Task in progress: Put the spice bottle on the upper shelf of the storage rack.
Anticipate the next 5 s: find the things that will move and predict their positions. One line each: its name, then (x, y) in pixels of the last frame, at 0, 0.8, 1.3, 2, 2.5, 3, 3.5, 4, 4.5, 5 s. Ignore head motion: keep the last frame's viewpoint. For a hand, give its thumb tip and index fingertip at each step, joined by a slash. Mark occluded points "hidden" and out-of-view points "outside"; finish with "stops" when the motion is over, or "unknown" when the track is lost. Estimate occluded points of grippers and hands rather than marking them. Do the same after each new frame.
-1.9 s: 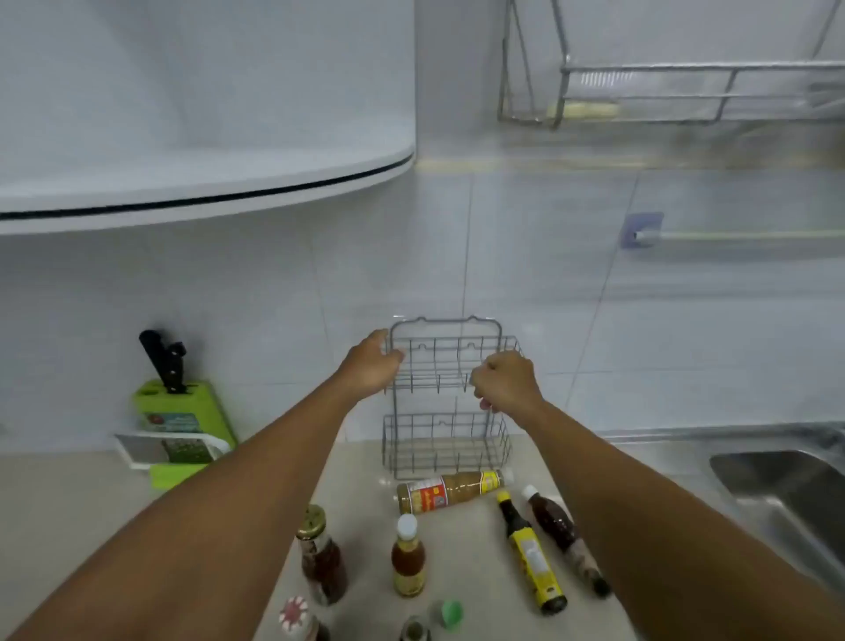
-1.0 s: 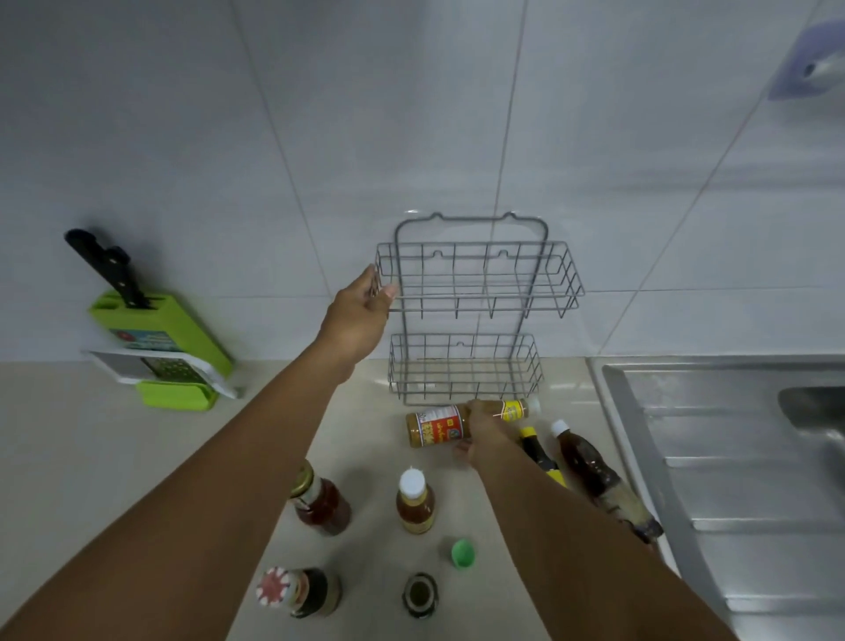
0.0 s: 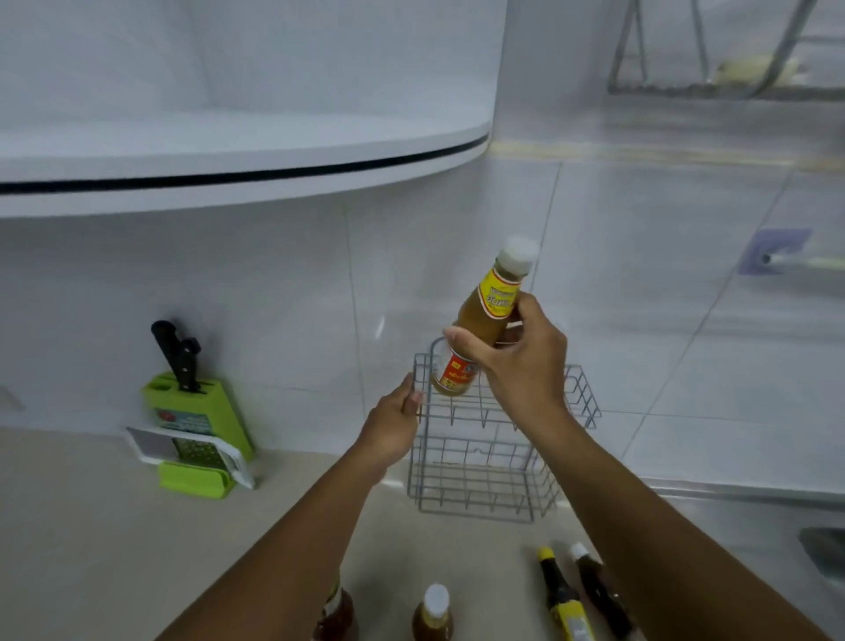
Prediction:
tall tan sauce bottle with red and yellow labels: (482, 321) (435, 346) stops
dark sauce bottle with yellow cap and label: (566, 607) (566, 607) (566, 607) (574, 635) (599, 558) (513, 331) (496, 368) (490, 375) (476, 369) (474, 371)
brown sauce bottle with white cap: (602, 591) (602, 591) (602, 591) (623, 615) (655, 564) (592, 327) (537, 356) (527, 362) (513, 364) (509, 367)
left hand: (418, 386)/(412, 367) (421, 388)/(419, 365) (438, 456)/(440, 463) (590, 613)/(548, 594) (627, 538)/(601, 521) (564, 340)/(524, 301) (520, 354)/(502, 336) (515, 333)/(498, 319) (508, 330)/(478, 319) (490, 333)/(479, 312)
right hand: (447, 330)/(486, 303) (400, 352)/(445, 321) (457, 386)/(481, 352) (603, 624)/(624, 593) (632, 564)/(644, 553) (566, 342)/(579, 319) (527, 375)/(537, 345) (519, 380)/(526, 351) (505, 382)/(512, 353) (502, 394)/(513, 355)

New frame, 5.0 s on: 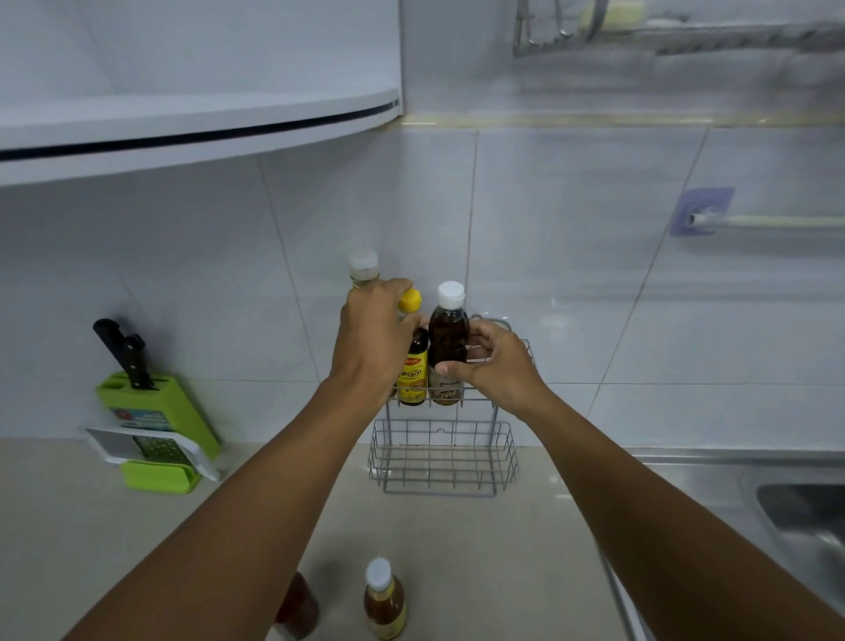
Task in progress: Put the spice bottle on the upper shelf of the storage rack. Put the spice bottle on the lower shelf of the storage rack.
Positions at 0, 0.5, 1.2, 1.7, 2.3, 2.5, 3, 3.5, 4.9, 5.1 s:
red sauce bottle with gold cap: (297, 604) (297, 604) (250, 614) (241, 547) (258, 521) (301, 481) (353, 447) (392, 441) (377, 441) (379, 438)
left hand: (418, 310)/(408, 290) (386, 317)/(390, 290) outside/(288, 606) (259, 588)/(272, 564) (309, 532)/(319, 507) (339, 494)/(340, 469) (377, 475)/(358, 413) (350, 475)/(356, 451) (335, 493)/(343, 472) (326, 504)/(340, 480)
right hand: (440, 371)/(453, 332) (452, 363)/(485, 323) (230, 596)/(239, 539) (255, 547)/(280, 494) (325, 407)/(319, 427) (335, 385)/(346, 413) (348, 439)/(358, 428) (390, 458)/(402, 428) (389, 455)/(392, 419) (410, 472)/(396, 441)

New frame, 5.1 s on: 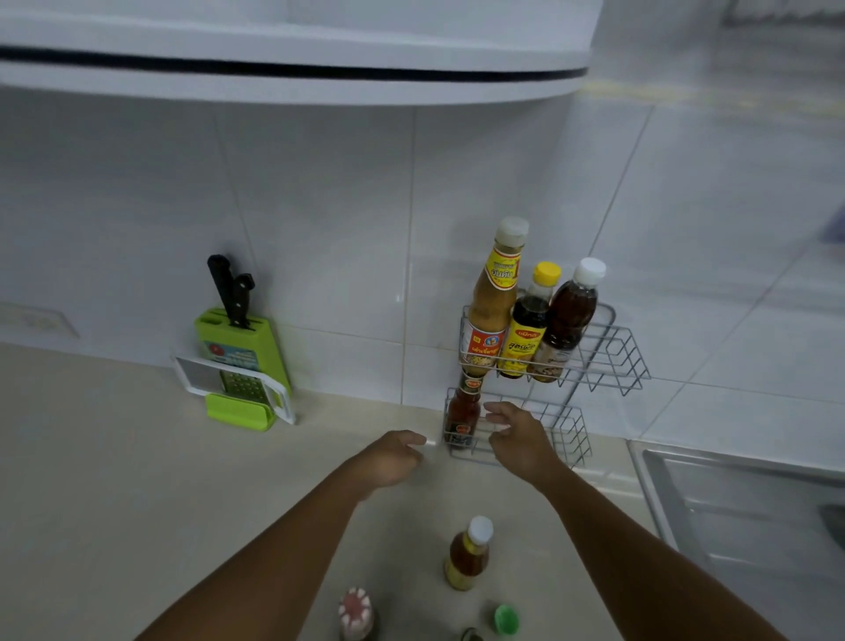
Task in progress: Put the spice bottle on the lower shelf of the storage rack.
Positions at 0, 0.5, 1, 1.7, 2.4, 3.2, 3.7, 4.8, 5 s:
small chili sauce bottle with white cap and yellow label: (467, 554) (470, 550) (495, 481) (532, 460) (549, 430) (494, 421) stops
green bottle cap: (506, 619) (506, 619) (506, 619) (506, 619) (506, 619) (506, 619) (506, 619) (501, 626) outside
left hand: (415, 461)/(423, 441) (438, 565)/(456, 514) (511, 553)/(514, 517) (513, 483)/(529, 445) (474, 451)/(463, 420) (471, 412)/(452, 394) (474, 418)/(454, 396) outside/(474, 603) outside
right hand: (498, 444)/(483, 411) (477, 558)/(469, 530) (554, 430)/(559, 432) (586, 457)/(586, 469) (542, 430)/(557, 416) (486, 422)/(501, 405) (486, 424)/(501, 406) outside/(492, 623) outside

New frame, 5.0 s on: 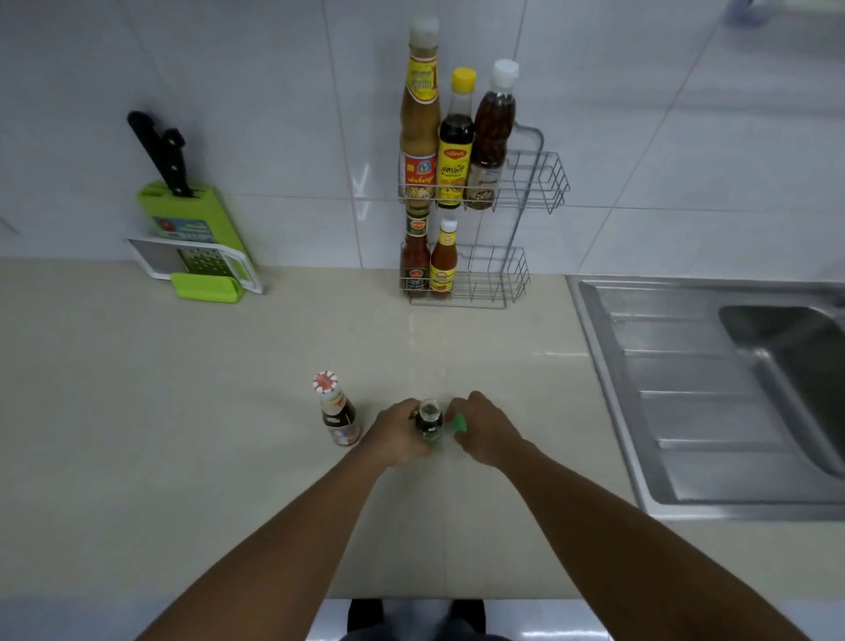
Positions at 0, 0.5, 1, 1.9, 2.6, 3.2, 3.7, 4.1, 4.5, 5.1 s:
small dark bottle with green label: (428, 422) (444, 382) (427, 331) (453, 298) (470, 262) (497, 232) (478, 247) (467, 266) stops
green bottle cap: (458, 423) (470, 361) (474, 292) (495, 232) (516, 221) (527, 214) (488, 237) (472, 251) stops
left hand: (435, 454)/(427, 417) (459, 394)/(449, 382) (437, 353)/(448, 339) (484, 309)/(484, 308) (492, 290)/(486, 270) (433, 271)/(419, 247) (415, 275)/(419, 270) (415, 272)/(419, 276) (411, 277)/(416, 277) (353, 288)/(372, 275)
right hand: (460, 433)/(451, 418) (471, 380)/(460, 350) (481, 303)/(451, 275) (466, 215)/(447, 221) (488, 206)/(469, 227) (500, 224)/(506, 222) (472, 249)/(481, 240) (462, 263)/(472, 256) (461, 277)/(474, 259) (454, 289)/(446, 272)

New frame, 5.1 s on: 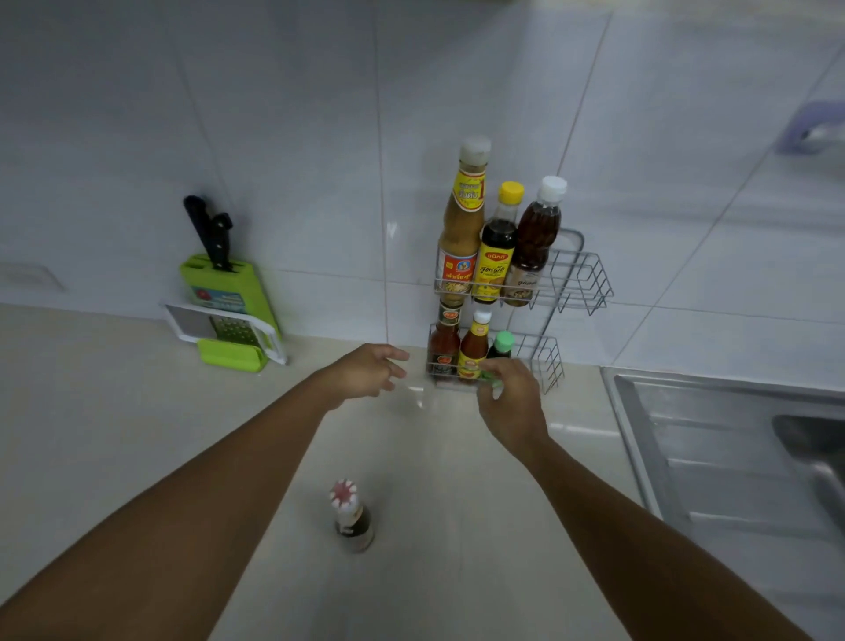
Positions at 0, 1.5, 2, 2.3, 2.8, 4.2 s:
dark sauce bottle with red and white cap: (351, 517) (397, 445) (440, 435) (457, 429) (505, 408) (523, 358)
left hand: (377, 381)/(398, 367) (380, 483)/(370, 456) (435, 466)/(436, 431) (469, 467)/(469, 435) (519, 439)/(506, 395) (438, 374)/(443, 348)
right hand: (484, 391)/(476, 371) (443, 403)/(434, 440) (489, 374)/(480, 401) (515, 370)/(495, 386) (523, 382)/(519, 392) (517, 350)/(529, 341)

